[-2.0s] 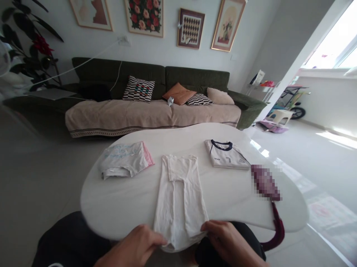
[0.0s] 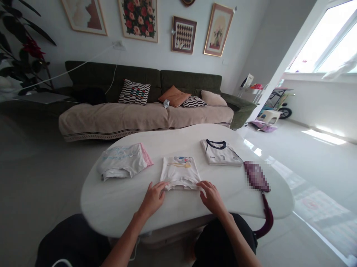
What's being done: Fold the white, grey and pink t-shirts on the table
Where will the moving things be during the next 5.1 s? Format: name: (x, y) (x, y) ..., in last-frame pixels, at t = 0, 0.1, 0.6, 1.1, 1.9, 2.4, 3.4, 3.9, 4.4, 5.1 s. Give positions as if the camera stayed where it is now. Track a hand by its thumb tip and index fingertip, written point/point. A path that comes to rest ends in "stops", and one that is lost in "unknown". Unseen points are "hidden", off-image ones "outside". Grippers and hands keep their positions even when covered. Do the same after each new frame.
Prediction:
white t-shirt with cartoon print: (181, 171) (180, 171) (177, 185) (181, 187) (186, 191) (185, 191) (185, 191) (183, 191) (185, 192) (223, 146)
left hand: (163, 192)/(170, 184) (167, 187)/(170, 176) (191, 213)/(188, 200) unknown
right hand: (202, 191)/(195, 184) (195, 189)/(193, 180) (185, 174)/(185, 174) (191, 182)/(189, 174) (199, 170)/(196, 168) (197, 172)/(192, 172) (196, 176)/(195, 169) (198, 188)/(201, 178) (205, 194)/(204, 194) (237, 150)/(238, 148)

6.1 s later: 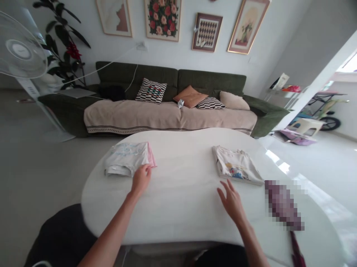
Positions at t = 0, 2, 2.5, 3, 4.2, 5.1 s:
grey t-shirt: (127, 158) (190, 217) (185, 188) (180, 192) (174, 184) (178, 183)
left hand: (151, 170)/(154, 167) (156, 170)/(160, 170) (164, 221)/(171, 208) (163, 198)/(167, 192) (167, 200)/(168, 187) (157, 184)/(160, 178)

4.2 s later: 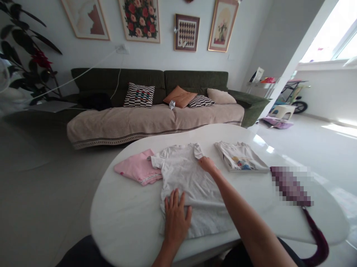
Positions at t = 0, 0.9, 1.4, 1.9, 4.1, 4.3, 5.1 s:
grey t-shirt: (190, 189) (196, 187) (195, 187) (195, 187) (196, 192) stops
left hand: (188, 207)/(185, 193) (175, 193)/(175, 186) (143, 177)/(136, 172) (185, 213)/(180, 195) unknown
right hand: (199, 161)/(200, 162) (202, 202)/(202, 189) (203, 202)/(203, 190) (203, 204)/(204, 191) (161, 150)/(158, 144) (168, 158)/(165, 149) (245, 208)/(244, 209)

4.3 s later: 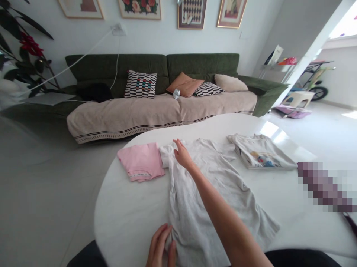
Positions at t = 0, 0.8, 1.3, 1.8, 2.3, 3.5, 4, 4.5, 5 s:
grey t-shirt: (211, 194) (213, 197) (224, 186) hidden (221, 156) (214, 199) (212, 196) (214, 192) (217, 190)
right hand: (177, 154)/(173, 144) (276, 215)/(273, 215) (296, 204)/(288, 201) unknown

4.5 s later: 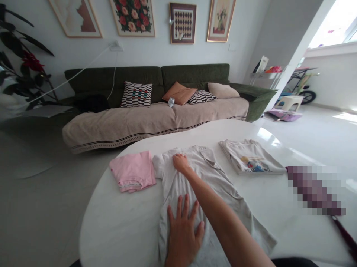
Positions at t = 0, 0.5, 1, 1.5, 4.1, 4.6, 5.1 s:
grey t-shirt: (204, 200) (207, 198) (203, 204) (205, 204) (208, 205) (206, 204) (211, 200)
left hand: (199, 224)/(199, 202) (197, 226)/(198, 203) (168, 255)/(160, 232) (169, 261)/(161, 242) unknown
right hand: (174, 159)/(173, 159) (164, 161)/(167, 154) (162, 165)/(159, 164) (162, 168)/(164, 155) (180, 156)/(182, 156) (170, 150)/(171, 149) (168, 148)/(168, 149)

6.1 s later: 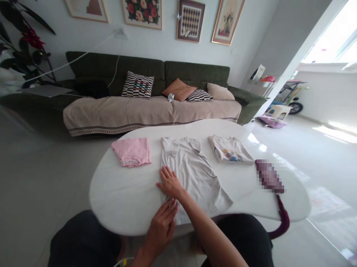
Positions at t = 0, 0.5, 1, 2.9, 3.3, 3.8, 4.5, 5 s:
left hand: (174, 220)/(182, 208) (174, 225)/(178, 222) (175, 160)/(173, 154) unknown
right hand: (157, 184)/(161, 170) (169, 208)/(168, 192) (170, 210)/(169, 191) (203, 146)/(207, 149) (190, 153)/(187, 151) (182, 152)/(182, 150) (180, 149)/(179, 148) (219, 192)/(220, 187)

